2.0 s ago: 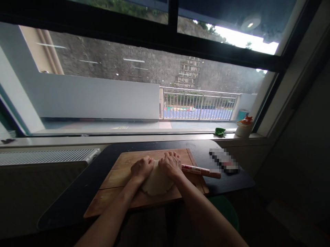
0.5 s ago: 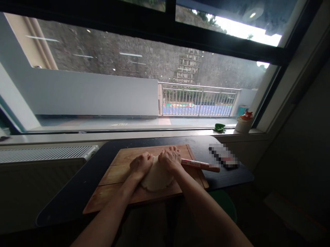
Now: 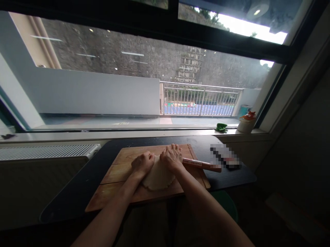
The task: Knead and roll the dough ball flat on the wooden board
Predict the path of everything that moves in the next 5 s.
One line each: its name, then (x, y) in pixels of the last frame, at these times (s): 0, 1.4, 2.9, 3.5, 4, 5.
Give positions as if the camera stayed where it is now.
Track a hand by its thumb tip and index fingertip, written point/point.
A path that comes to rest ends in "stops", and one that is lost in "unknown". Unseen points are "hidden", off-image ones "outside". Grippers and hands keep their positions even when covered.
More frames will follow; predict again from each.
wooden rolling pin: (191, 163) (191, 163) (200, 153) (193, 158) (190, 156) (191, 159)
right hand: (165, 150)/(167, 150) (164, 151)/(166, 152) (183, 143)/(184, 148) (175, 145)/(177, 153) (172, 146)/(173, 148) (171, 151)/(172, 152)

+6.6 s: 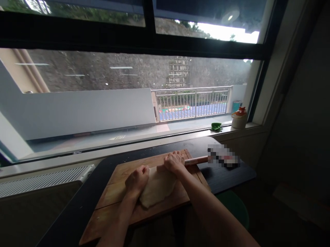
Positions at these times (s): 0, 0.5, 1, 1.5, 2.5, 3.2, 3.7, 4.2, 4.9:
wooden rolling pin: (186, 163) (187, 164) (186, 161) (187, 162) (186, 160) (186, 161) (187, 162) (189, 159) (192, 168)
left hand: (149, 166)/(147, 174) (149, 167)/(148, 173) (149, 167)/(147, 174) (149, 167)/(147, 174) (149, 167)/(148, 174) (149, 167)/(148, 174) (149, 167)/(148, 172) (157, 163)/(155, 168) (150, 168)/(148, 174)
right hand: (167, 157)/(169, 158) (167, 158)/(170, 159) (167, 154)/(169, 155) (167, 156)/(169, 158) (166, 154)/(169, 154) (167, 154)/(169, 156) (167, 155)/(169, 157) (172, 152)/(173, 155) (170, 162)/(173, 166)

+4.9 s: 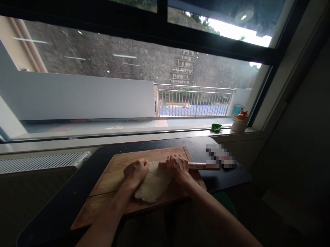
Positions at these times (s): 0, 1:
wooden rolling pin: (189, 165) (189, 173)

